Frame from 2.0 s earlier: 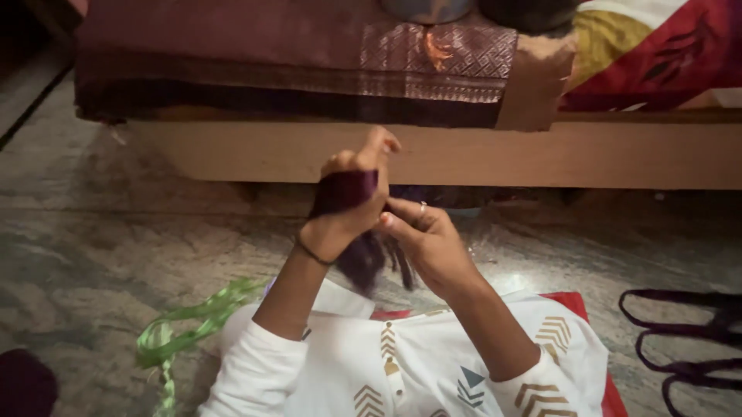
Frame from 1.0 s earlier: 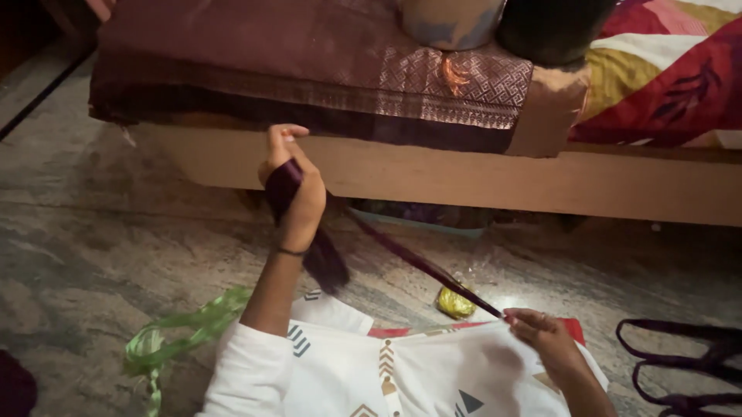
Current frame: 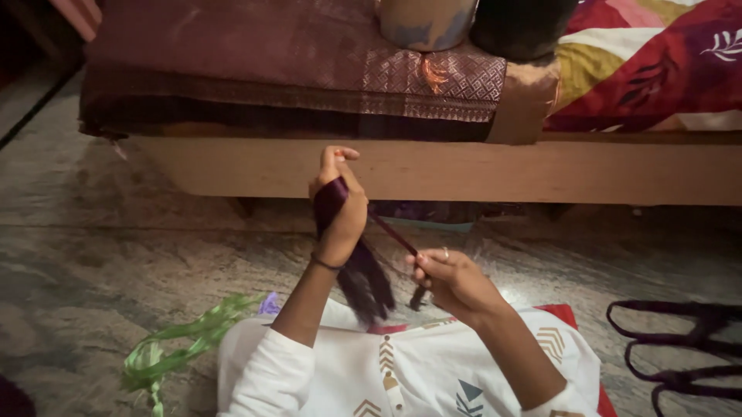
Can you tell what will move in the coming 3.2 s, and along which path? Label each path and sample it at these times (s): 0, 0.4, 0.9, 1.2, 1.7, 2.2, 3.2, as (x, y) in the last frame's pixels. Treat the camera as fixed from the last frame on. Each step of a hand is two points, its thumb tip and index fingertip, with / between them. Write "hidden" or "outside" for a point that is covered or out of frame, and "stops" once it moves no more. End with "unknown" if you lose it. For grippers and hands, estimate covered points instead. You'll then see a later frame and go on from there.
dark purple thread bundle: (341, 226) (331, 218) (360, 229) (346, 228) (359, 216) (366, 224) (377, 226)
thin dark purple thread strand: (397, 237) (435, 255) (429, 262) (425, 266) (417, 275) hidden hidden
left hand: (341, 153)/(353, 155) (335, 152)/(346, 150) (377, 180)/(386, 176) (358, 175)/(370, 182) (374, 169)/(384, 179) (382, 169)/(395, 183) (401, 177)/(410, 171)
right hand: (423, 258)/(413, 263) (513, 302)/(504, 300) (428, 233)/(421, 210) (392, 244)/(382, 248) (410, 241)/(399, 235) (408, 246)/(397, 250) (418, 245)/(406, 254)

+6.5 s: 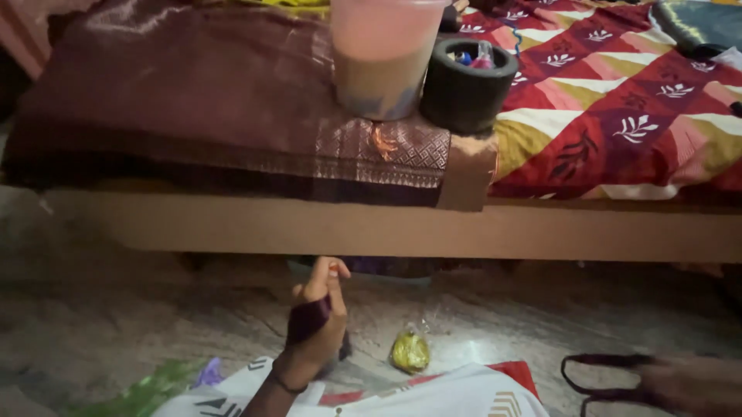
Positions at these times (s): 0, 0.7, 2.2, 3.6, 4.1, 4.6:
dark purple thread bundle: (310, 320) (331, 332) (331, 335) (309, 300) (298, 321) (316, 332)
left hand: (335, 271)/(343, 274) (356, 286)/(363, 288) (366, 286)/(371, 285) (343, 247)/(351, 224) (340, 271)/(349, 258) (355, 284)/(364, 264)

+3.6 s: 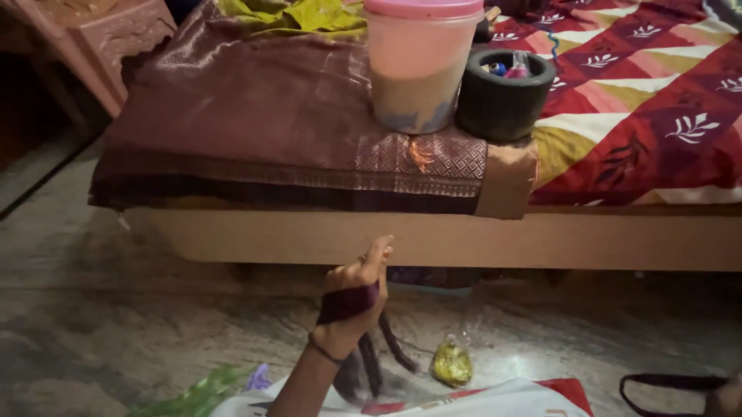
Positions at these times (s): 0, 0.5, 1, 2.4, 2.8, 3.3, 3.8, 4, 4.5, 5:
dark purple thread bundle: (349, 307) (338, 327) (355, 339) (357, 309) (358, 310) (365, 313) (353, 304) (360, 316) (340, 285) (337, 297)
thin dark purple thread strand: (394, 344) hidden hidden (424, 349) (401, 351) (404, 351) (408, 351) (411, 336) (416, 306) (406, 330)
left hand: (382, 258)/(390, 236) (378, 280)/(388, 268) (393, 294)/(402, 275) (372, 256)/(380, 251) (382, 259)/(390, 256) (391, 269)/(400, 264) (389, 257)/(397, 254) (402, 274)/(412, 258) (360, 238)/(371, 225) (380, 255)/(389, 246)

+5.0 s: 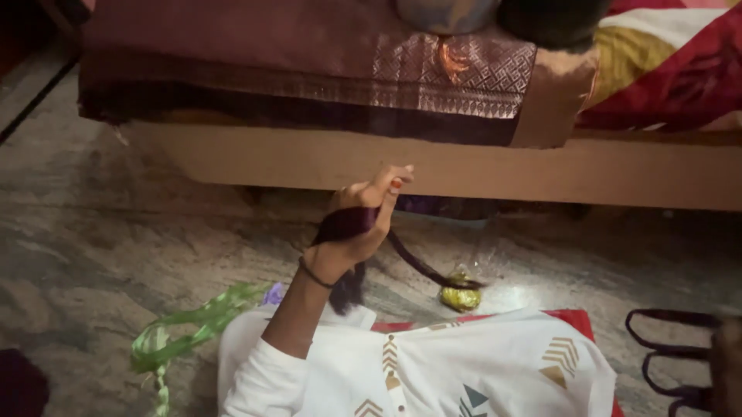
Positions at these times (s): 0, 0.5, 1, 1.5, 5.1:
dark purple thread bundle: (347, 229) (377, 252) (361, 238) (349, 229) (358, 271)
thin dark purple thread strand: (423, 266) (416, 258) (410, 250) (463, 288) (708, 305)
left hand: (397, 183)/(408, 174) (433, 216)/(439, 203) (380, 187)/(392, 183) (363, 169)/(373, 176) (342, 273)/(356, 270)
right hand: (657, 338)/(661, 316) (414, 257)/(412, 239) (426, 274)/(413, 276) (563, 306)/(560, 292) (621, 287)/(628, 291)

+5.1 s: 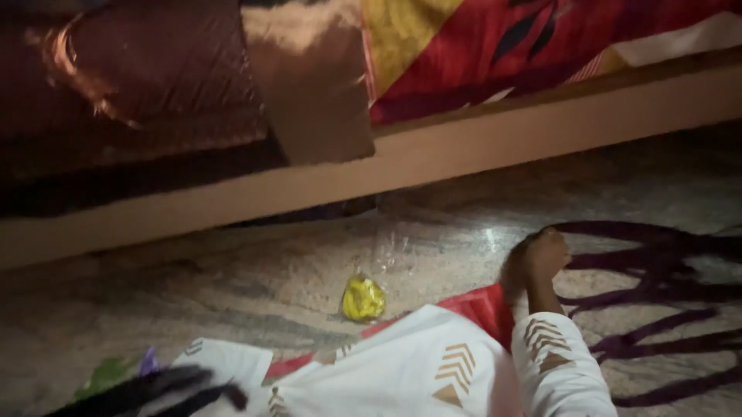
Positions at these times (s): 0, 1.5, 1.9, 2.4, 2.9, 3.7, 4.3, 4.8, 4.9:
dark purple thread bundle: (145, 390) (82, 326) (85, 321) (87, 322) (83, 318) (82, 310) (73, 315) (69, 317) (68, 319)
thin dark purple thread strand: (620, 231) (543, 408) stops
left hand: (107, 414)/(144, 388) (81, 242)/(148, 236) (78, 250)/(152, 245) (86, 236)/(158, 238) (89, 243)/(157, 243) (97, 231)/(163, 236) (82, 239)/(149, 255) (79, 247)/(153, 262) (65, 258)/(143, 264)
right hand: (536, 234)/(544, 235) (115, 330)/(126, 318) (133, 351)/(145, 338) (143, 343)/(147, 338) (119, 354)/(134, 326) (136, 349)/(153, 347) (145, 350)/(152, 321) (143, 344)/(147, 329) (151, 342)/(150, 322)

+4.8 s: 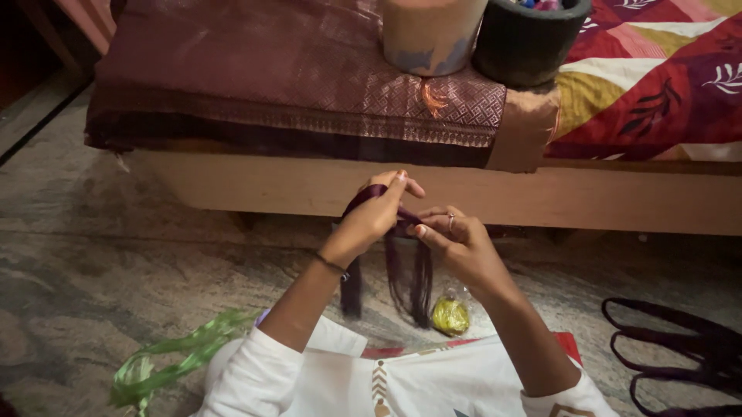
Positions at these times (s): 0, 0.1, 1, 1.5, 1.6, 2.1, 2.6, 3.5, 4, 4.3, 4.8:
dark purple thread bundle: (373, 211) (374, 211) (369, 218) (376, 210) (373, 213) (370, 214) (376, 217) (363, 210) (351, 223) (347, 225) (341, 222)
left hand: (403, 172)/(417, 196) (401, 174)/(415, 194) (394, 176)/(407, 197) (399, 176)/(418, 198) (397, 174)/(415, 198) (392, 176)/(411, 198) (398, 182)/(418, 198) (394, 148)/(411, 171) (376, 172)/(386, 165) (366, 177)/(380, 173) (352, 178)/(370, 162)
right hand: (418, 231)/(411, 229) (419, 233)/(412, 226) (399, 234)/(393, 235) (428, 223)/(418, 228) (415, 229)/(407, 218) (407, 237)/(406, 243) (419, 244)/(412, 246) (430, 400)/(392, 366) outside/(407, 395) outside/(407, 387) outside/(415, 393)

